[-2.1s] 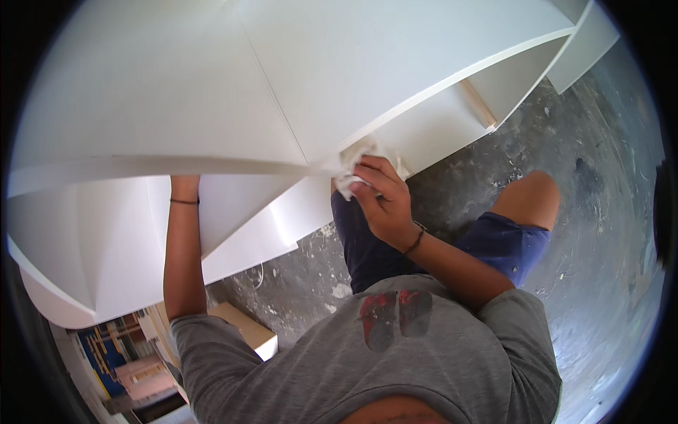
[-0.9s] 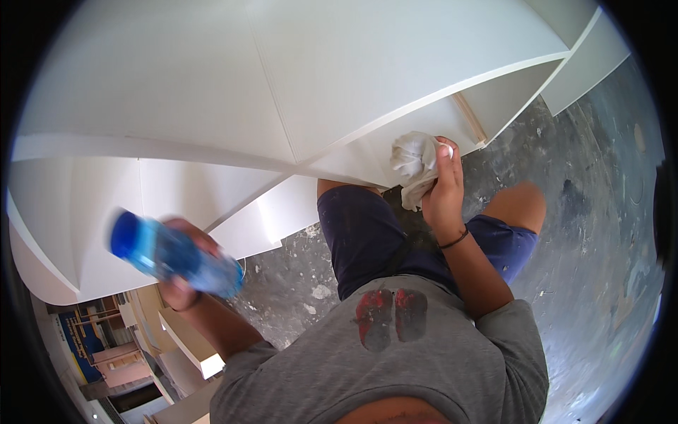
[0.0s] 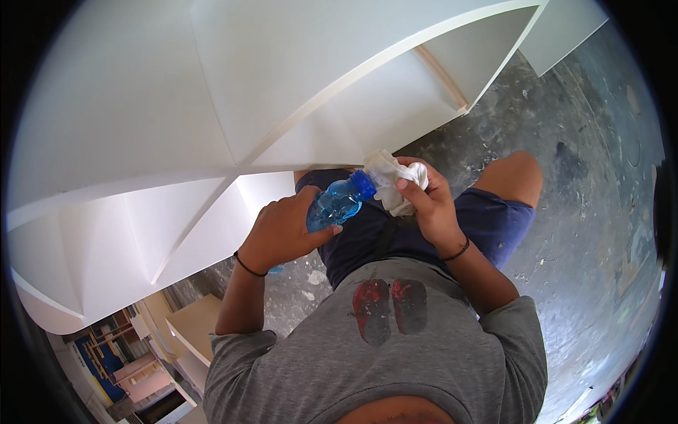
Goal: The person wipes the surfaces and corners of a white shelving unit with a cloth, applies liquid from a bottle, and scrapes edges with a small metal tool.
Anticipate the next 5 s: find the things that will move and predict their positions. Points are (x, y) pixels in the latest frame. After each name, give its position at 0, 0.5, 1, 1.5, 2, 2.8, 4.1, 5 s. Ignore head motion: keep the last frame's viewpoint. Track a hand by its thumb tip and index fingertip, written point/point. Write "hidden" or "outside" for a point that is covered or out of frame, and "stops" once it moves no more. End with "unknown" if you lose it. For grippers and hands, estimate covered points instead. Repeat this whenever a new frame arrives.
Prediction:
white cloth: (394, 178) (412, 171) (416, 165) (406, 161) (385, 165) (369, 160) (354, 162) (327, 155)
blue plastic bottle: (326, 212) (347, 200) (308, 211) (112, 243) (113, 163) (61, 216) hidden hidden
left hand: (337, 230)/(315, 197) (357, 223)/(338, 186) (336, 232)/(303, 181) (91, 248)/(97, 224) (103, 150)/(100, 152) (93, 222)/(38, 226) (213, 195)/(211, 174) (224, 189)/(214, 171)
right hand: (399, 179)/(390, 165) (414, 171)/(406, 156) (441, 157)/(426, 134) (425, 146)/(412, 127) (405, 135)/(378, 134) (390, 133)/(366, 132) (337, 178)/(334, 155) (319, 190)/(308, 162)

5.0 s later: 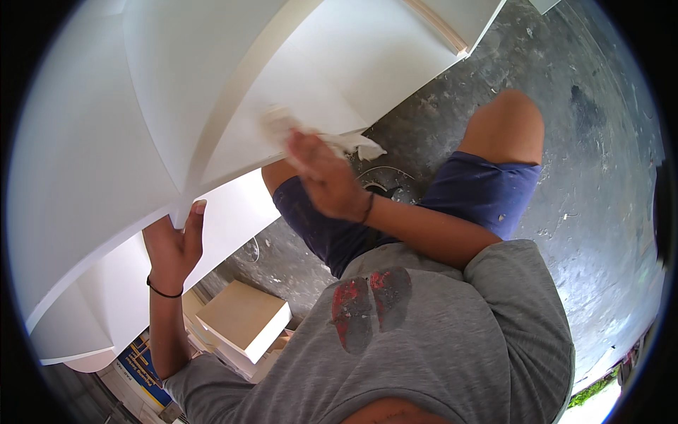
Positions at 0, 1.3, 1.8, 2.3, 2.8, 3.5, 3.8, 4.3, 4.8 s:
white cloth: (307, 132) (291, 136) (334, 131) (303, 128) (291, 132) (337, 129) (347, 126) (284, 135) (312, 136)
left hand: (198, 202)/(184, 185) (202, 192)/(190, 174) (207, 192)/(192, 172) (203, 195)/(190, 178) (202, 194)/(190, 177) (203, 192)/(190, 174) (204, 191)/(190, 176) (198, 194)/(185, 178) (198, 195)/(183, 178)
right hand: (307, 172)/(287, 146) (309, 175)/(283, 150) (324, 161)/(307, 136) (316, 166)/(295, 141) (283, 178)/(253, 143) (322, 158)/(313, 127) (326, 155)/(318, 125) (267, 218)/(241, 166) (295, 195)/(281, 152)

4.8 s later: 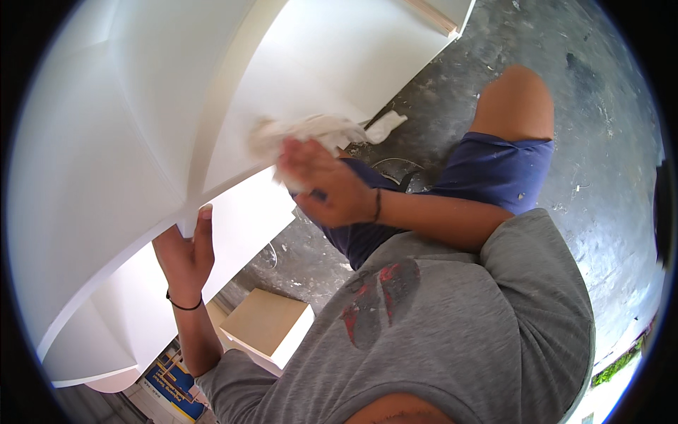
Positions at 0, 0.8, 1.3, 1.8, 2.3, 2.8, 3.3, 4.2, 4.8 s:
white cloth: (312, 135) (344, 121) (350, 125) (285, 143) (321, 126) (326, 128) (295, 141) (323, 126) (323, 123)
right hand: (303, 196)/(283, 154) (328, 164)/(325, 124) (328, 169)/(320, 127) (281, 229)/(254, 162) (320, 193)/(307, 142) (317, 181)/(306, 135) (298, 195)/(273, 152) (312, 153)/(315, 148) (312, 149)/(314, 143)

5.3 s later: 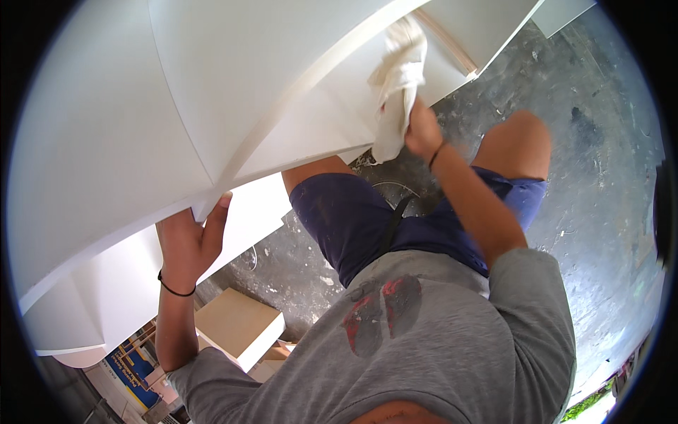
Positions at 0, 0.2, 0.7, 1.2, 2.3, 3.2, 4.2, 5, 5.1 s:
white cloth: (398, 87) (380, 136) (403, 100) (416, 97) (358, 145) (365, 142) (348, 143) (354, 141) (344, 143)
right hand: (404, 91)/(389, 88) (382, 114)/(368, 115) (380, 102)/(391, 118) (405, 65)/(420, 74) (335, 157)/(332, 152) (334, 155)/(332, 152) (317, 163)/(316, 158) stops

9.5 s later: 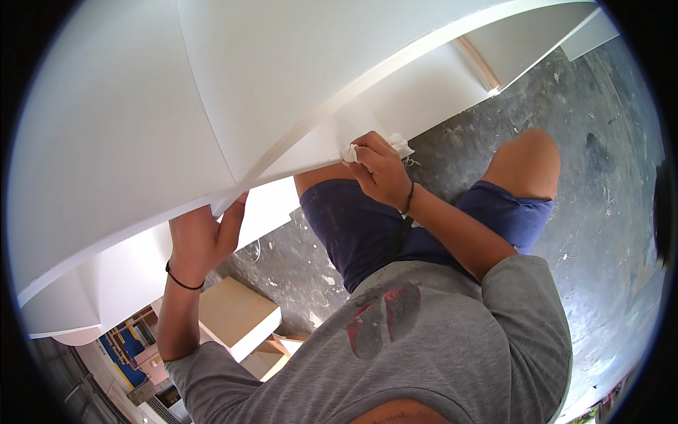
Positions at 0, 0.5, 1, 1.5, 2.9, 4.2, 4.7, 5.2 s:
white cloth: (381, 147) (373, 148) (389, 154) (370, 146) (320, 274) (279, 245) (104, 256) (103, 263)
left hand: (237, 193)/(229, 169) (237, 190)/(233, 170) (239, 189)/(233, 166) (251, 187)/(243, 159) (274, 195)/(269, 161) (254, 229)/(248, 214) (84, 209)/(50, 236) (69, 200)/(30, 243)
right hand: (347, 163)/(345, 159) (340, 162)/(339, 156) (358, 157)/(356, 151) (363, 157)/(365, 153) (331, 252)/(310, 248) unknown

